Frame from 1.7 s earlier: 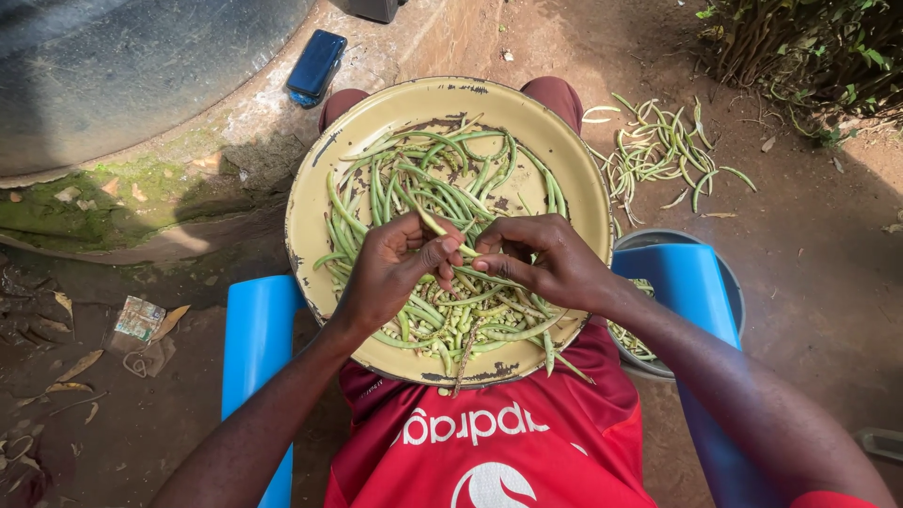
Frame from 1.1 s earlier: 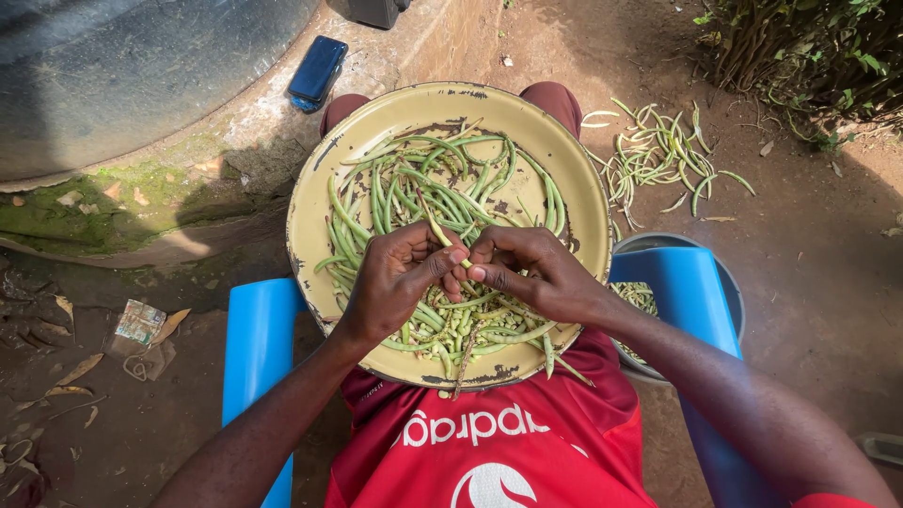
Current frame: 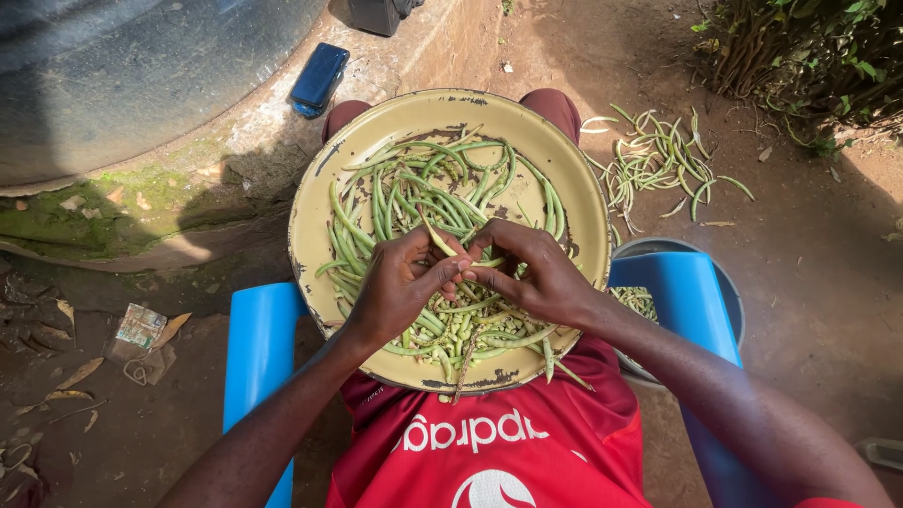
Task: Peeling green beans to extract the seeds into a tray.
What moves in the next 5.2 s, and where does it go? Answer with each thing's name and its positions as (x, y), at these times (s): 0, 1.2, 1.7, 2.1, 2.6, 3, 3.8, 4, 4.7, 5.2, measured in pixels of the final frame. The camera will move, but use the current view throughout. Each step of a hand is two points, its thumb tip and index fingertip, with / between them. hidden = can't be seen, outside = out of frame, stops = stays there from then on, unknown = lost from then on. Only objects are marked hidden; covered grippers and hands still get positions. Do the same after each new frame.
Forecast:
pale green bean pod: (450, 250) (455, 260) (460, 261) (459, 264) (462, 262) (456, 264) (466, 249) (473, 241) (608, 112) hidden
left hand: (458, 261)/(460, 254) (457, 266)/(447, 257) (460, 266)/(459, 260) (460, 271)/(441, 264) (457, 269)/(458, 264) (453, 266)/(449, 260) (451, 254)/(426, 264) (444, 246)/(422, 256) (441, 254)/(435, 230) (451, 278)/(449, 265)
right hand: (468, 276)/(475, 253) (476, 272)/(475, 262) (480, 265)/(481, 262) (477, 271)/(482, 270) (484, 269)/(477, 262) (476, 272)/(466, 265) (488, 250)/(492, 251) (500, 243)/(504, 245) (624, 122)/(611, 125) (519, 218)/(516, 218)

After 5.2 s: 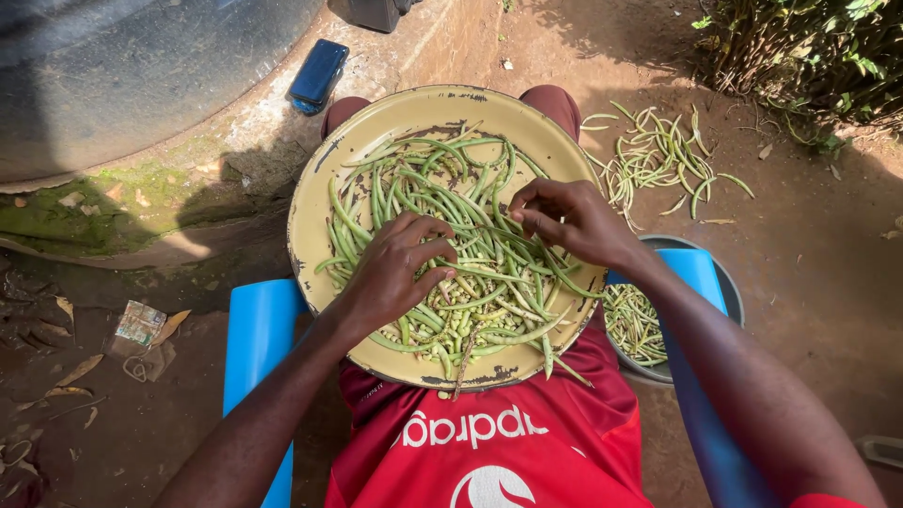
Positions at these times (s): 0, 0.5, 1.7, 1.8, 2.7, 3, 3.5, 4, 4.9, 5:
left hand: (450, 275)/(448, 262) (425, 229)/(417, 224) (435, 241)/(425, 239) (434, 241)/(425, 239) (436, 241)/(424, 238) (436, 241)/(425, 238) (437, 243)/(427, 239) (439, 244)/(428, 242) (433, 240)/(425, 239) (429, 235)/(423, 234)
right hand: (519, 215)/(516, 215) (482, 292)/(480, 255) (512, 225)/(510, 215) (498, 236)/(496, 227) (485, 303)/(478, 265) (484, 299)/(469, 260) (554, 355)/(490, 290) (532, 320)/(482, 284) (499, 229)/(515, 204) (507, 224)/(520, 189)

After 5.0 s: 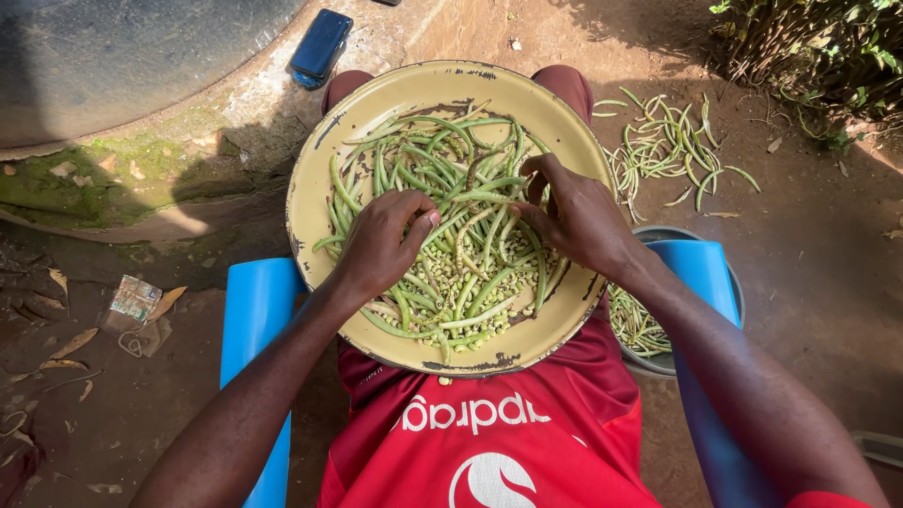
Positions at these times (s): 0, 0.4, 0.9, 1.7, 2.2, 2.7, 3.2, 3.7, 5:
yellowish bean pod: hidden (492, 200) (492, 200) (444, 211) (457, 226) (454, 230) (453, 251) (473, 257) (474, 233)
left hand: (434, 218)/(427, 217) (422, 201)/(418, 205) (437, 226)/(416, 229) (448, 218)/(461, 213) (462, 233)/(471, 230) (461, 237)/(472, 234) (456, 256)/(454, 248) (461, 257)/(457, 251) (455, 235)/(449, 234)
right hand: (515, 210)/(530, 174) (520, 209)/(523, 175) (532, 221)/(530, 209) (482, 263)/(487, 256) (480, 248)/(483, 264) (488, 252)/(493, 252) (483, 262)/(483, 249) (475, 268)/(492, 257) (505, 252)/(484, 222)

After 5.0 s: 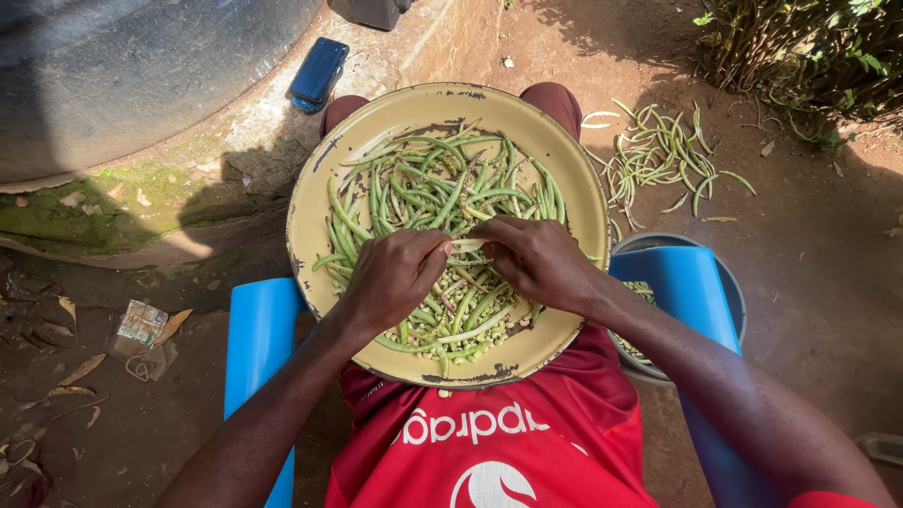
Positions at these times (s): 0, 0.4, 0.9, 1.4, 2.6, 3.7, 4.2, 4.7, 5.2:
yellowish bean pod: (467, 246) (463, 255) (551, 137) hidden hidden hidden hidden hidden hidden
long green bean pod: (449, 205) (449, 205) (449, 205) (449, 205) (437, 221) (426, 239) (438, 239) (429, 235) (440, 241)
left hand: (448, 248)/(443, 247) (457, 264)/(444, 250) (426, 228)/(426, 215) (422, 249)/(419, 227) (455, 248)/(464, 248) (462, 268)/(467, 273) (463, 259)/(466, 262) (462, 259)/(463, 269) (458, 262)/(461, 253)
right hand: (498, 263)/(476, 234) (482, 266)/(475, 248) (581, 141)/(556, 161) (518, 205)/(518, 189) (473, 260)/(475, 259) (470, 285)/(478, 286) (467, 282)/(480, 279) (473, 275)/(483, 284) (476, 260)/(480, 280)

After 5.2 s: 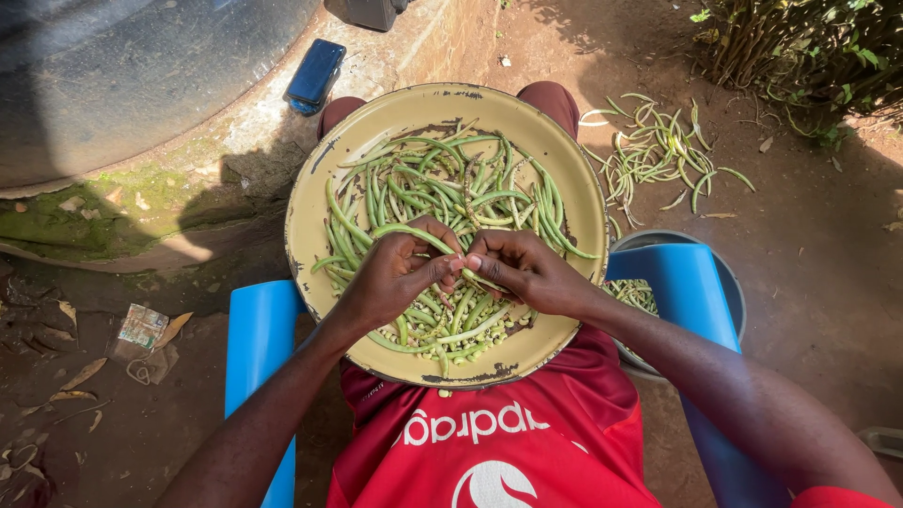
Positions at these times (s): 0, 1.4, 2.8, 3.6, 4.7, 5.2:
long green bean pod: (436, 244) (480, 262) (454, 265) (457, 258) (474, 248) (451, 267)
left hand: (456, 263)/(459, 255) (466, 296)/(458, 290) (454, 270)/(455, 241) (447, 271)/(456, 237) (454, 279)/(458, 251) (410, 250)/(413, 239)
right hand: (473, 262)/(478, 282) (468, 271)/(471, 263) (463, 275)/(462, 259) (468, 268)/(453, 242) (486, 246)/(470, 242) (479, 246)/(465, 242)

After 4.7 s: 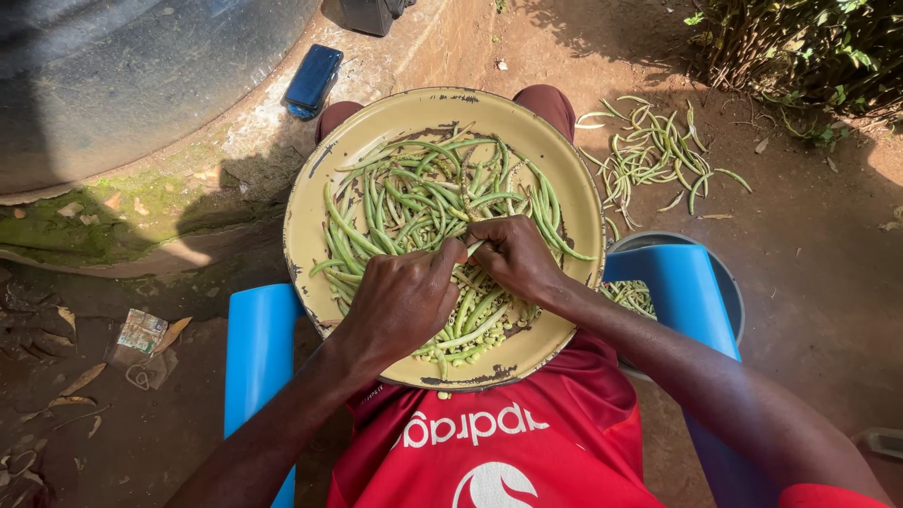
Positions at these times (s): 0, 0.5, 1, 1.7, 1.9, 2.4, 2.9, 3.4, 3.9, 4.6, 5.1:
long green bean pod: (471, 251) (448, 271) (449, 258) (413, 266) (456, 247) (438, 249) (655, 28) (658, 98) stops
yellowish bean pod: hidden hidden hidden hidden hidden hidden hidden hidden hidden (481, 192) (424, 227)
left hand: (452, 282)/(455, 255) (408, 254)/(411, 243) (432, 260)/(420, 264) (363, 235)/(367, 232) (417, 246)/(414, 236) (396, 242)/(403, 236) (441, 292)/(439, 244) (435, 265)/(438, 249) (416, 247)/(426, 229) (407, 227)/(400, 221) (438, 238)/(440, 231)
right hand: (483, 250)/(468, 246) (477, 249)/(462, 246) (467, 264)/(449, 259) (505, 224)/(481, 220) (461, 259)/(449, 236) (463, 270)/(460, 249) (644, 107)/(599, 110) (501, 245)/(495, 215) (499, 239)/(491, 231) (518, 191)/(510, 191) (476, 247)/(467, 245)

